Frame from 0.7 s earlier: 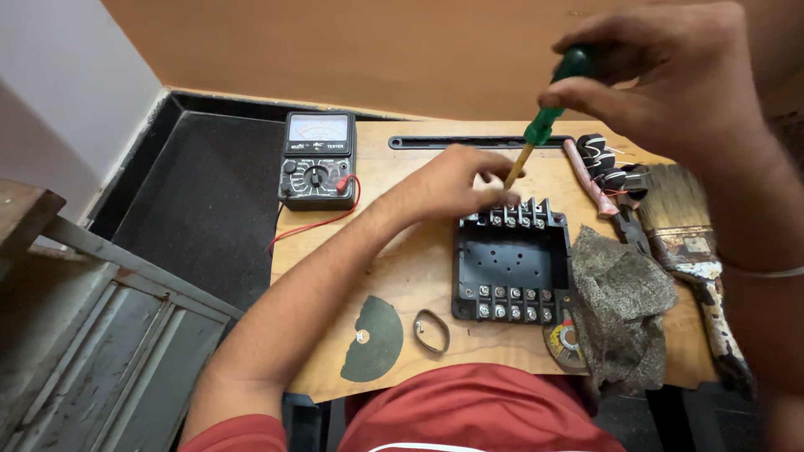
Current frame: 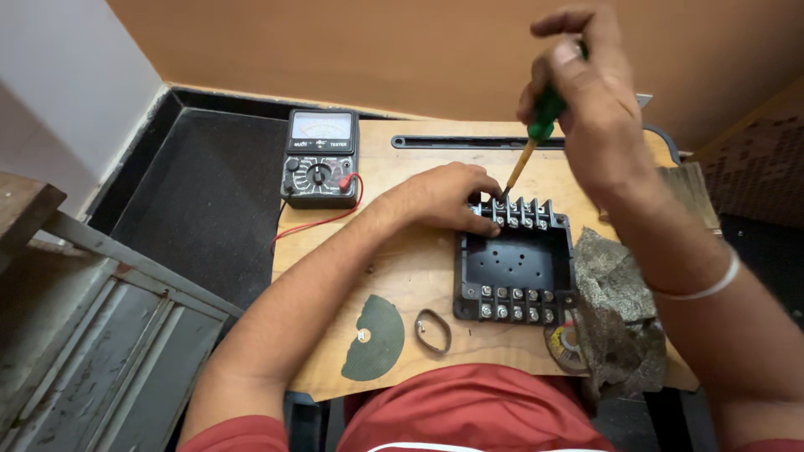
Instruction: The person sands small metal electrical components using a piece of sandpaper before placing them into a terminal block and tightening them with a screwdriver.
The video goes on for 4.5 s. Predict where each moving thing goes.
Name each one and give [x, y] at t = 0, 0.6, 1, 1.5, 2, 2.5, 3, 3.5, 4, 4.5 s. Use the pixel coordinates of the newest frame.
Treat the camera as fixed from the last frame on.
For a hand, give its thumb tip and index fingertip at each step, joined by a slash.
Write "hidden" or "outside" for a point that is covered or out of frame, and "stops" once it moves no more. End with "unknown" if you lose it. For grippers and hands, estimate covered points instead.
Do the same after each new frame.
green-handled screwdriver: [540, 128] [539, 139] [543, 146] [568, 140] [676, 129] [705, 131] [697, 127] [687, 128] stops
small metal terminal screw: hidden hidden hidden [386, 258] [467, 226] [535, 199] [544, 203] [542, 204] [547, 210] [546, 215]
left hand: [493, 236]/[500, 202] [492, 235]/[499, 203] [487, 231]/[484, 203] [386, 273]/[391, 250] [428, 239]/[434, 232] [548, 183]/[546, 183] [553, 196]/[541, 199] [551, 197]/[538, 195] [559, 198]/[538, 201] [557, 204]/[542, 201]
right hand: [558, 57]/[553, 45] [577, 29]/[566, 97] [638, 27]/[591, 91] [651, 40]/[624, 97] [738, 93]/[748, 118] outside/[792, 120] outside/[800, 117] outside/[794, 97] outside/[788, 95] outside/[785, 102]

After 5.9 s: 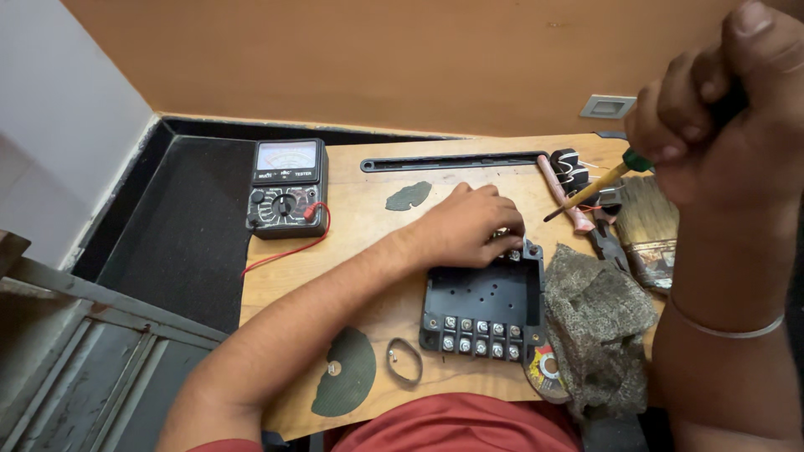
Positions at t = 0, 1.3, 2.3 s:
green-handled screwdriver: [626, 167] [572, 176] [546, 168]
left hand: [513, 247]/[508, 237] [511, 230]/[513, 228] [516, 238]/[517, 227]
right hand: [753, 31]/[717, 114] [620, 62]/[618, 114] [555, 149]/[545, 69]

